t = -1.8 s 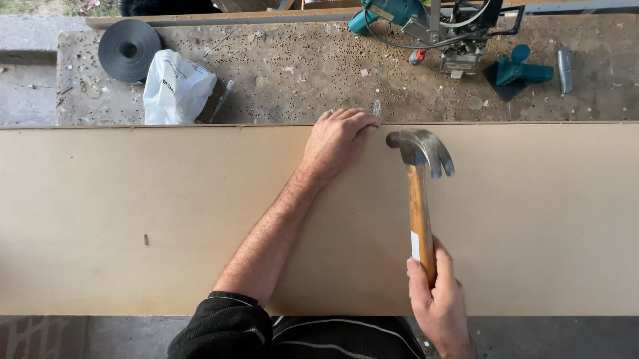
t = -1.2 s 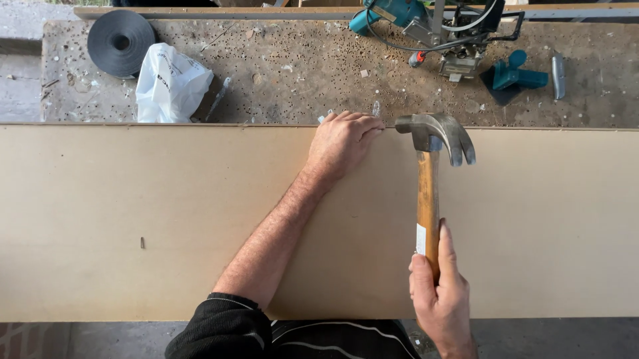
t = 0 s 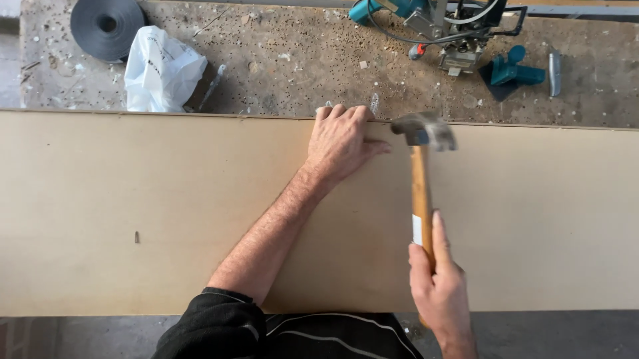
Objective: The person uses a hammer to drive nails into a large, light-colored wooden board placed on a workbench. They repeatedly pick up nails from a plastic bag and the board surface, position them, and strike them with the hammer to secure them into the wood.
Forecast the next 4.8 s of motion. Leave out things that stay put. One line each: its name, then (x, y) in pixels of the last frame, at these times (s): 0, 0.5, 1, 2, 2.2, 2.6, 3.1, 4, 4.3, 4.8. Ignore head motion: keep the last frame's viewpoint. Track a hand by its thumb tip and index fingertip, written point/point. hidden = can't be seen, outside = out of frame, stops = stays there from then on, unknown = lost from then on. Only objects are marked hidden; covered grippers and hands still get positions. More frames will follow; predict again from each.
claw hammer with wooden handle: (421, 189) (430, 190) (425, 189) (412, 192) (441, 198) (454, 211) (316, 226) (165, 264) (158, 270) (147, 270)
left hand: (391, 152)/(367, 121) (390, 154)/(366, 123) (390, 153)/(368, 121) (390, 158)/(365, 125) (412, 161)/(387, 103) (406, 219)/(386, 159) (47, 233)/(19, 230) outside stops
right hand: (415, 250)/(438, 216) (418, 257)/(441, 222) (418, 256)/(444, 222) (409, 249)/(431, 213) (426, 263)/(449, 229) (439, 268)/(473, 232) (329, 273)/(336, 235) (174, 322)/(187, 278) (166, 328)/(180, 285) (157, 329)/(170, 284)

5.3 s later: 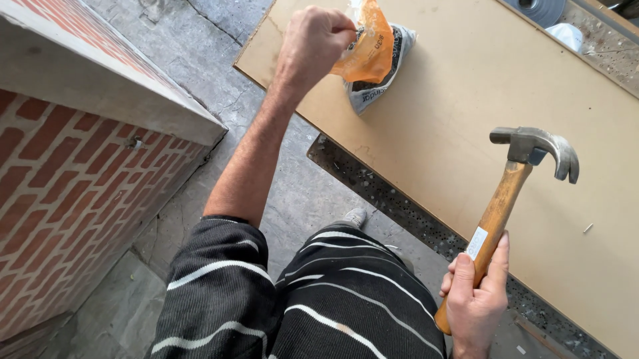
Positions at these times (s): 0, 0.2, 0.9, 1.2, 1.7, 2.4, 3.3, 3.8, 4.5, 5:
claw hammer with wooden handle: (498, 204) (502, 206) (526, 251) (550, 285) outside outside outside outside outside outside
bunch of small steel nails: (357, 31) (358, 25) (473, 83) (545, 119) outside outside (632, 304) stops
left hand: (351, 31)/(355, 25) (346, 26)/(350, 22) outside (587, 138)/(592, 131) outside outside outside outside outside outside
right hand: (464, 256)/(502, 229) (467, 257)/(504, 230) (481, 297)/(526, 279) (504, 326)/(548, 312) outside outside outside outside outside outside

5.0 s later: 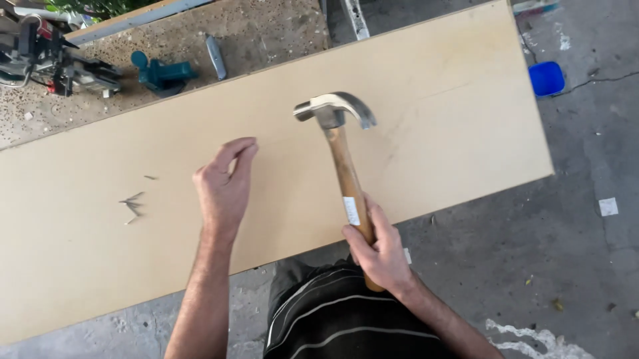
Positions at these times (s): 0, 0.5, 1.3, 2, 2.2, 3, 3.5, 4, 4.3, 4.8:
claw hammer with wooden handle: (346, 175) (403, 183) (402, 182) (372, 151) (362, 146) (367, 146) (376, 152) (356, 146) (401, 150) (359, 149)
small steel nail: (256, 143) (329, 96) (329, 86) (333, 91) (333, 94) (334, 92) (329, 92) (329, 92) (329, 92) hidden
left hand: (251, 145)/(248, 138) (325, 105)/(325, 88) (322, 88)/(323, 86) (326, 98)/(324, 95) (325, 98)/(325, 94) (320, 101)/(327, 94) (328, 100)/(326, 97) (344, 120)/(316, 97) stops
right hand: (344, 229)/(353, 192) (385, 236)/(398, 210) (386, 238)/(404, 206) (371, 205)/(390, 167) (363, 200)/(378, 162) (367, 200)/(381, 162) (376, 207)/(391, 169) (365, 199)/(380, 165) (383, 211)/(410, 173) (371, 198)/(387, 163)

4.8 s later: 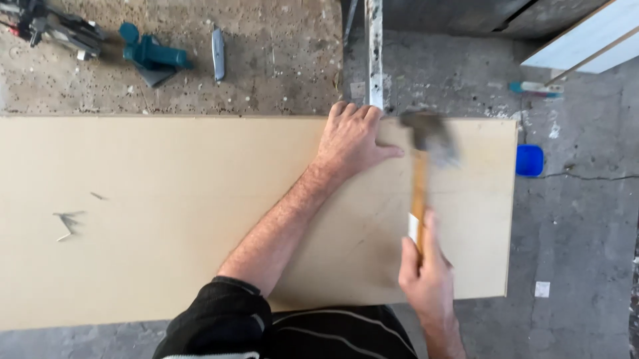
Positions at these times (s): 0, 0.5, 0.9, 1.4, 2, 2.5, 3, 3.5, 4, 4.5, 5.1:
claw hammer with wooden handle: (418, 189) (422, 186) (426, 187) (468, 215) (454, 221) (392, 250) (369, 247) (358, 259) (355, 286) (391, 278) (399, 205)
small steel nail: (63, 237) (63, 237) (63, 237) (63, 237) (63, 237) (185, 210) (175, 227) (304, 195) (369, 131) stops
left hand: (402, 151)/(376, 117) (404, 154)/(382, 113) (405, 153)/(380, 113) (437, 176)/(437, 112) (224, 251)/(219, 243) (200, 191)/(197, 183) (202, 204)/(200, 200) (306, 175)/(309, 167) (367, 125)/(364, 122) (362, 128)/(361, 123) (360, 131)/(358, 126)
right hand: (416, 240)/(448, 214) (412, 240)/(437, 206) (416, 238)/(440, 203) (436, 256)/(453, 244) (446, 217)/(442, 209) (379, 258)/(378, 241) (370, 271)/(361, 254) (358, 283)/(362, 277) (356, 307)/(364, 290) (387, 298)/(392, 282) (390, 236)/(415, 197)

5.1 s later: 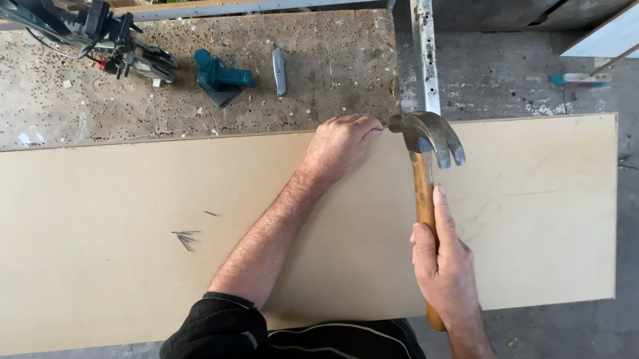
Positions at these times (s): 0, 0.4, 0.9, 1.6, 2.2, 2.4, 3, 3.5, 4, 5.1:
claw hammer with wooden handle: (424, 197) (426, 198) (410, 195) (445, 201) (433, 202) (425, 190) (410, 193) (421, 200) (450, 238) (373, 250)
left hand: (377, 131)/(375, 128) (375, 131)/(374, 128) (375, 132)/(374, 129) (389, 152)/(366, 118) (391, 155)/(358, 129) (393, 155)/(360, 126) (394, 155)/(360, 125) (392, 158)/(360, 124) (374, 221)/(377, 189) (271, 191)/(274, 180)
right hand: (418, 229)/(439, 188) (417, 231)/(434, 190) (413, 223)/(429, 184) (439, 236)/(456, 191) (422, 231)/(445, 194) (419, 228)/(436, 187) (417, 218)/(431, 179) (414, 224)/(427, 185) (440, 263)/(465, 229) (374, 276)/(379, 237)

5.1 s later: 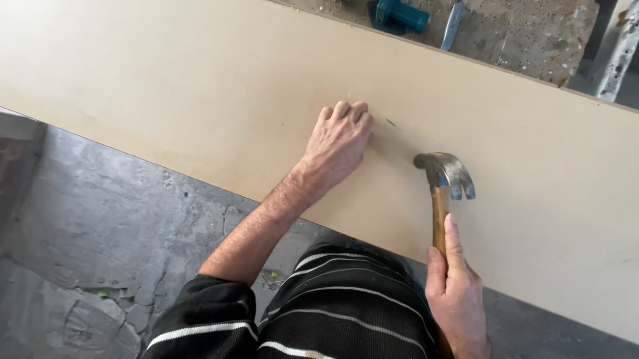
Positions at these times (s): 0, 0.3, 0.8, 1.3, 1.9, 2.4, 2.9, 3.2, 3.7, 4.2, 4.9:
claw hammer with wooden handle: (440, 224) (434, 222) (412, 212) (449, 232) (455, 230) (507, 177) (508, 164) (512, 167) (515, 168) (519, 165) (501, 155)
small steel nail: (368, 120) (349, 110) (355, 109) (484, 85) (485, 81) (481, 85) (482, 84) (481, 86) (474, 85) (474, 85) hidden
left hand: (354, 133)/(361, 123) (346, 111)/(345, 109) (350, 112)/(349, 103) (473, 89)/(477, 85) (477, 84)/(478, 79) (473, 89)/(472, 84) (473, 88)/(470, 86) (471, 90)/(469, 89) (466, 119)/(453, 69) (467, 114)/(449, 81) (470, 116)/(451, 81)
right hand: (433, 250)/(453, 214) (430, 254)/(447, 216) (403, 239)/(421, 199) (438, 252)/(466, 222) (446, 252)/(472, 223) (484, 207)/(522, 173) (488, 193)/(524, 157) (489, 197)/(526, 161) (494, 201)/(532, 162) (494, 196)/(530, 159) (479, 182)/(511, 147)

